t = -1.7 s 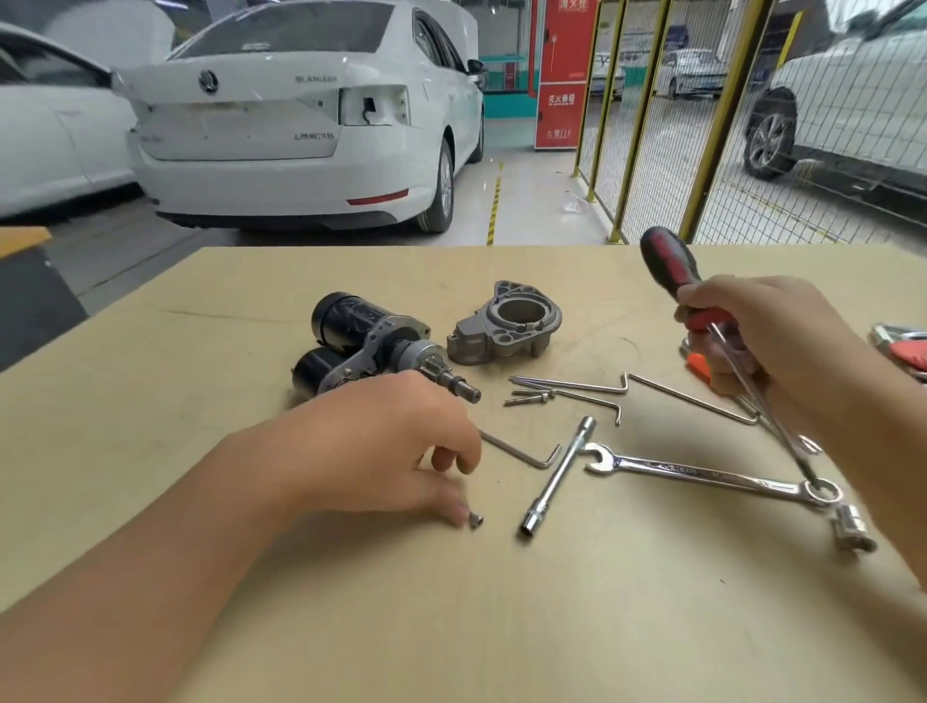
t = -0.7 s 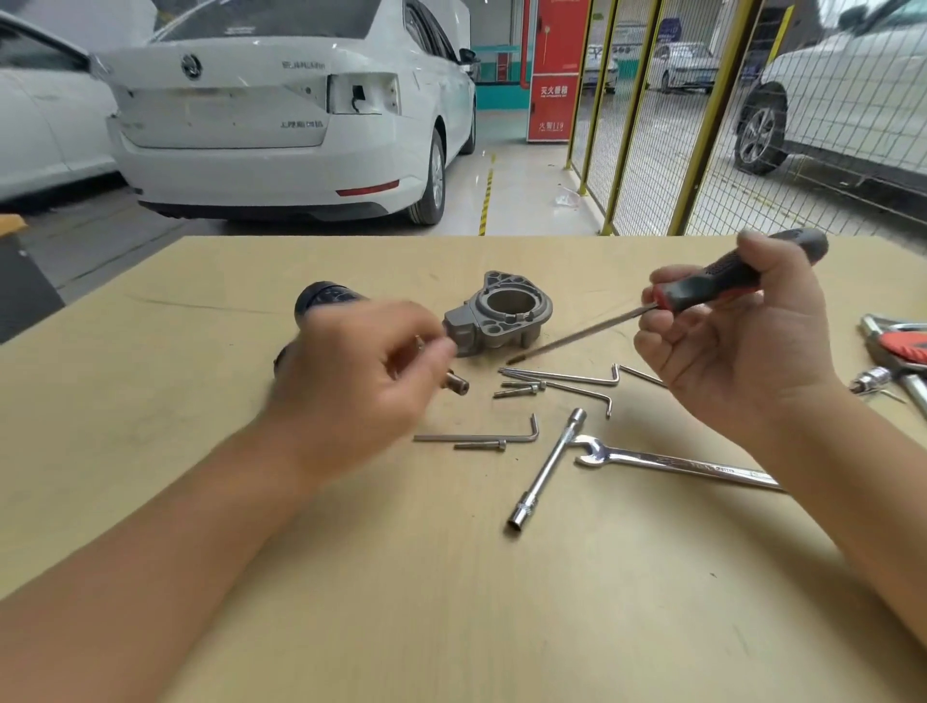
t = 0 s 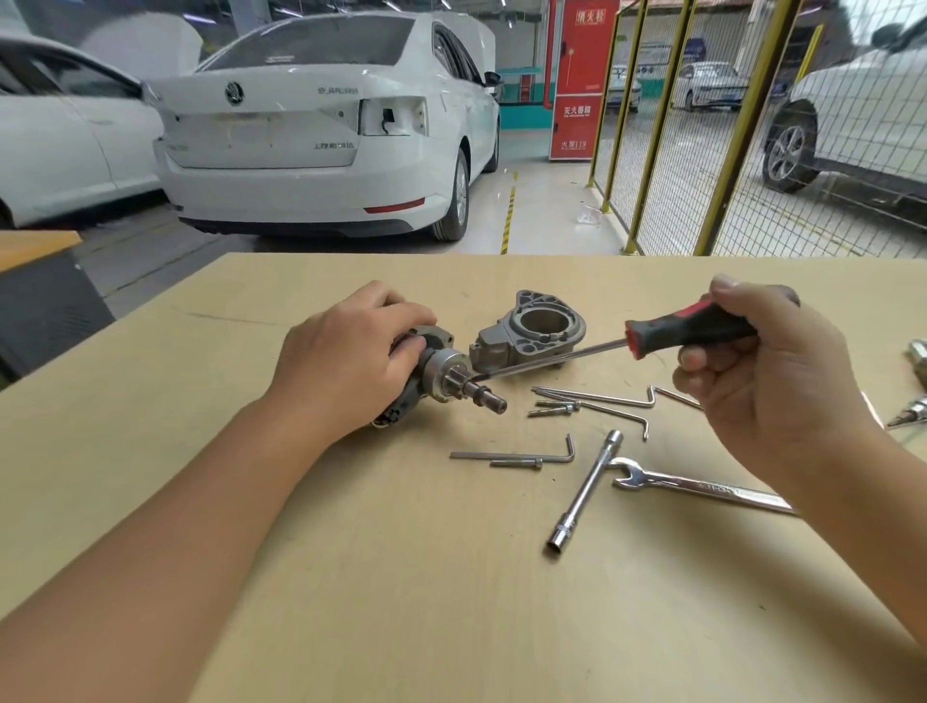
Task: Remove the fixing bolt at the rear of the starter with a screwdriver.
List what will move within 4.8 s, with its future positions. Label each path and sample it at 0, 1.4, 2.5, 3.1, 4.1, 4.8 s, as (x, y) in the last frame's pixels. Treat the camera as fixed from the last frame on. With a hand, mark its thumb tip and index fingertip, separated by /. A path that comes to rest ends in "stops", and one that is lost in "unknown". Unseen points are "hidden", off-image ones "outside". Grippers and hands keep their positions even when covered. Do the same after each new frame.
red and black screwdriver: (637, 339) (593, 343) (556, 402) (576, 422) (581, 416) (586, 438)
black starter motor: (420, 365) (395, 373) (391, 376) (383, 427) stops
left hand: (419, 330)/(435, 311) (390, 445)/(362, 394) (394, 391)/(393, 383) (386, 472)/(391, 451) (389, 446)/(394, 438) (387, 448)/(391, 441)
right hand: (717, 280)/(721, 302) (653, 349)/(666, 342) (613, 390)/(637, 391) (641, 406)/(649, 394) (649, 391)/(650, 396) (643, 425)/(651, 460)

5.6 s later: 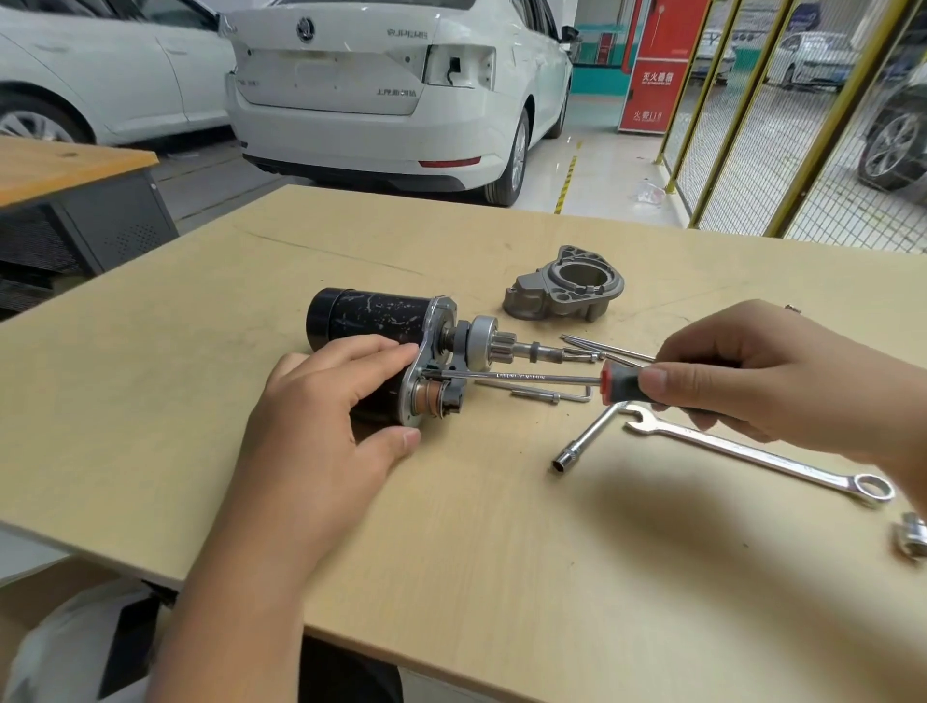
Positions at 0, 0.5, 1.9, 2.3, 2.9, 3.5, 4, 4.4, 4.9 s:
red and black screwdriver: (607, 383) (609, 369) (602, 415) (602, 413) (603, 416) (605, 415) (605, 409) stops
left hand: (412, 439)/(414, 340) (412, 436)/(414, 341) (411, 433)/(415, 340) (412, 433)/(416, 342) (426, 423)/(424, 344) (438, 429)/(443, 363) (439, 430)/(443, 362) (430, 426)/(436, 364) (426, 427)/(448, 360)
right hand: (646, 373)/(661, 406) (635, 387)/(667, 379) (609, 437)/(641, 445) (598, 449)/(639, 412) (610, 444)/(641, 413) (606, 455)/(618, 434) (624, 426)/(623, 439) (610, 435)/(626, 406) (624, 407)/(631, 422)

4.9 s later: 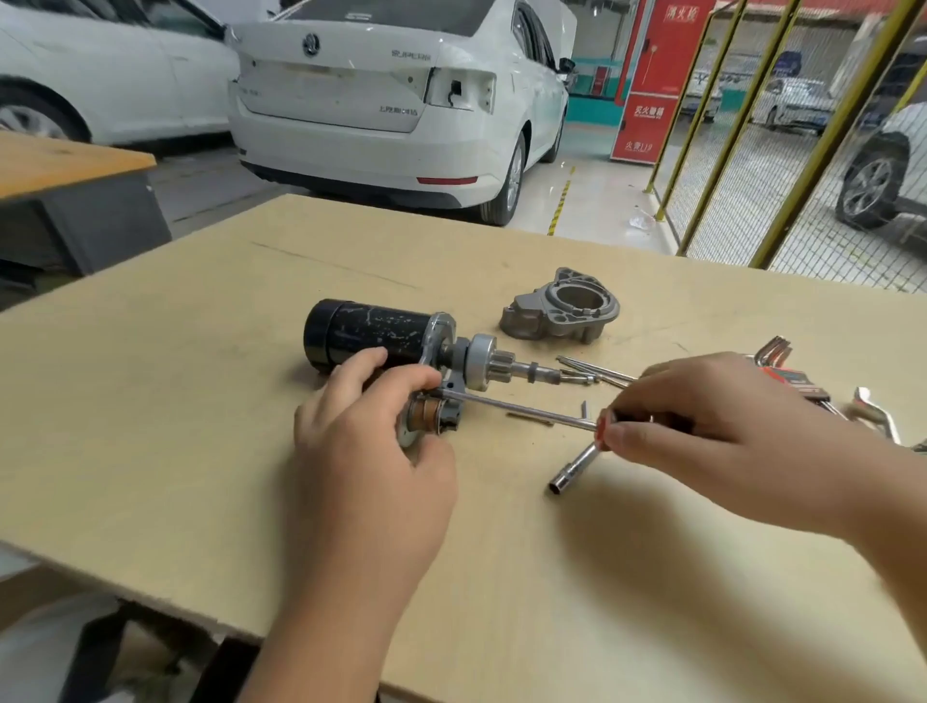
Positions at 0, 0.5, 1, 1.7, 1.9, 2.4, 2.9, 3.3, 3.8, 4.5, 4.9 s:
red and black screwdriver: (603, 428) (595, 431) (600, 422) (588, 434) (586, 440) (598, 432) (601, 425) stops
left hand: (418, 445)/(443, 377) (391, 458)/(434, 381) (389, 438)/(431, 355) (387, 442)/(405, 354) (387, 438)/(403, 352) (391, 447)/(402, 370) (414, 458)/(417, 367) (440, 469)/(431, 358) (435, 464)/(428, 357) (431, 462)/(427, 377) (423, 475)/(432, 368)
right hand: (620, 431)/(624, 446) (601, 438)/(605, 444) (610, 459)/(627, 424) (598, 450)/(613, 460) (589, 483)/(608, 452) (596, 464)/(618, 449) (602, 450)/(619, 444) (609, 449)/(629, 452) (607, 455)/(630, 460) (621, 447)/(644, 457) (601, 458)/(610, 423)

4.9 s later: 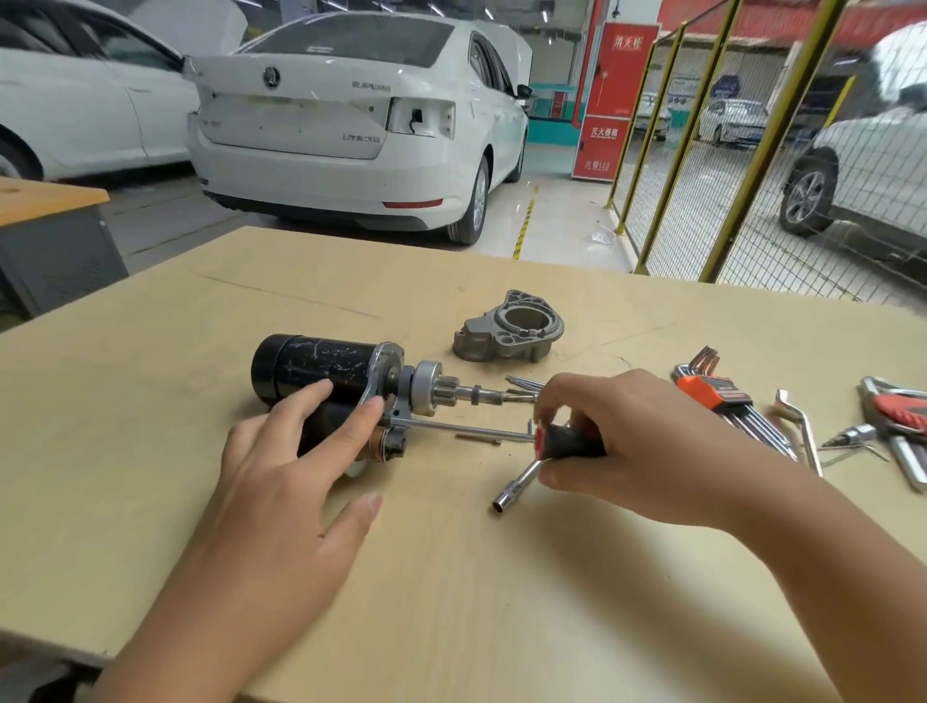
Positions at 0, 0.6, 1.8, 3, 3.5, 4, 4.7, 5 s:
left hand: (375, 502)/(378, 397) (358, 487)/(378, 403) (369, 488)/(373, 395) (353, 473)/(324, 387) stops
right hand: (540, 474)/(547, 440) (540, 471)/(564, 440) (548, 462)/(572, 431) (540, 476)/(563, 435) (536, 479)/(565, 451) (549, 477)/(565, 464) (539, 478)/(564, 445) (555, 461)/(580, 472)

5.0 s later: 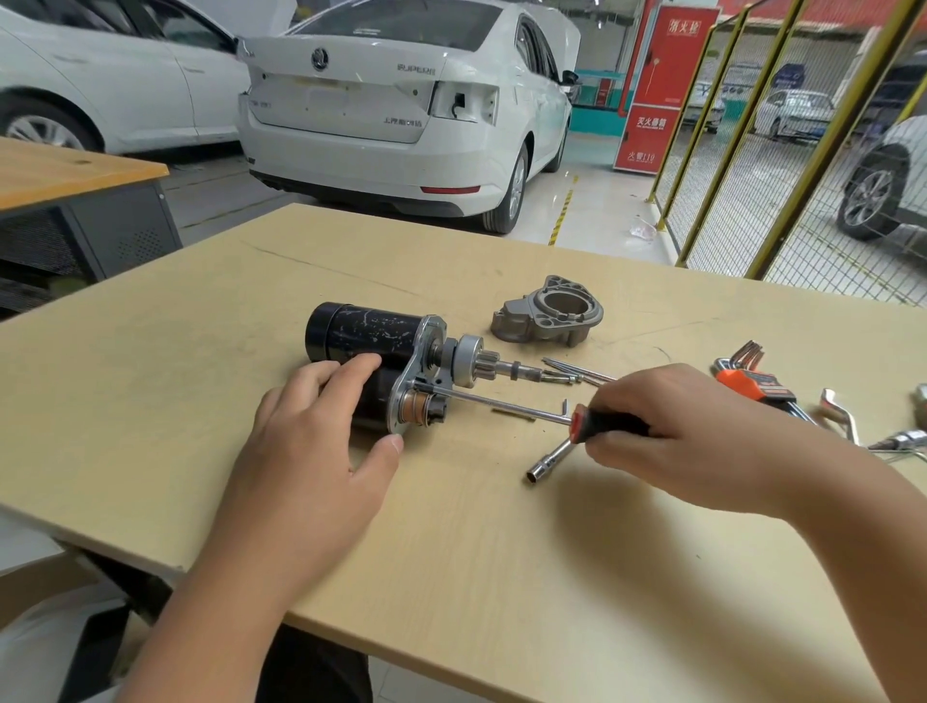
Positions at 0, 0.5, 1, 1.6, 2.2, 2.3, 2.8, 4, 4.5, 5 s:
red and black screwdriver: (578, 423) (579, 418) (580, 410) (584, 411) (581, 416) (579, 417) (583, 412) stops
left hand: (392, 436)/(372, 352) (380, 439)/(374, 359) (394, 430)/(395, 354) (407, 408)/(397, 354) (403, 407)/(390, 350) (403, 409)/(390, 349) (402, 412)/(390, 348) (448, 449)/(434, 350) (439, 452)/(431, 353) (433, 454)/(421, 356)
right hand: (592, 437)/(615, 451) (573, 431)/(609, 447) (574, 426)/(603, 432) (604, 428)/(618, 440) (597, 433)/(604, 445) (592, 438)/(603, 430) (593, 429)/(616, 434) (599, 424)/(608, 417) (602, 426)/(604, 425) (598, 422)/(598, 427)

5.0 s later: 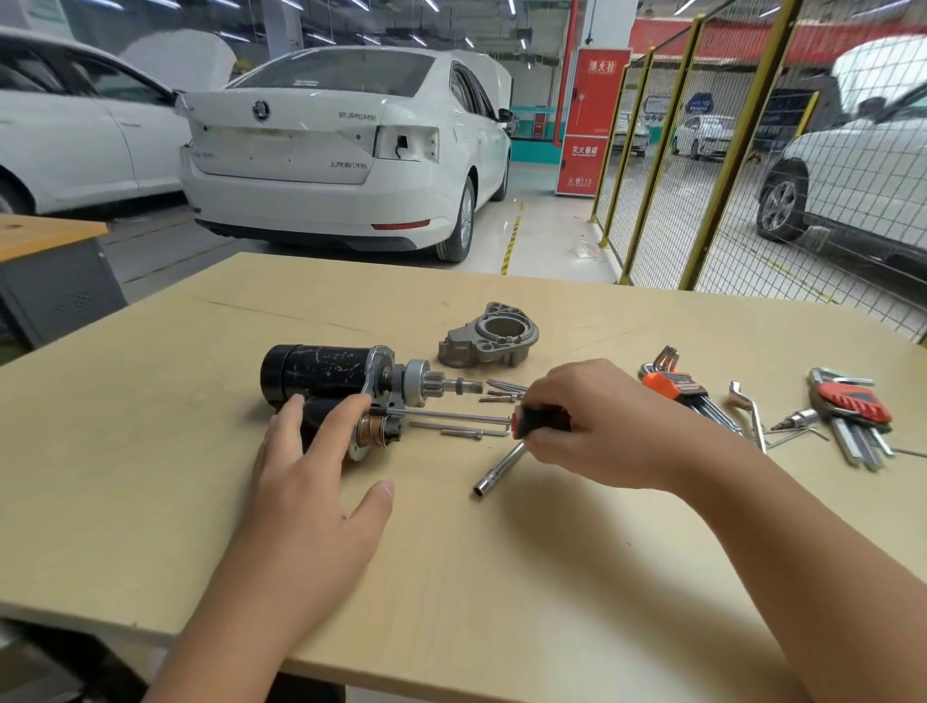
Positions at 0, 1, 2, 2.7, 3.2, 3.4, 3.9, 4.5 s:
red and black screwdriver: (517, 420) (518, 427) (518, 417) (510, 381) (511, 377) (514, 380) (511, 384) (519, 379)
black starter motor: (359, 388) (359, 391) (349, 391) (346, 398) (364, 363) (363, 371) stops
left hand: (385, 482)/(365, 391) (379, 478)/(332, 391) (328, 364)/(332, 347) (384, 428)/(379, 406) (405, 367)/(393, 373) (390, 308)/(404, 315) (398, 306)/(369, 347) (384, 308)/(393, 332)
right hand: (530, 434)/(531, 438) (517, 453)/(529, 421) (529, 438)/(540, 423) (541, 378)/(555, 372) (568, 362)/(564, 359) (570, 354)/(556, 370) (570, 335)/(557, 355) (561, 375)/(568, 353)

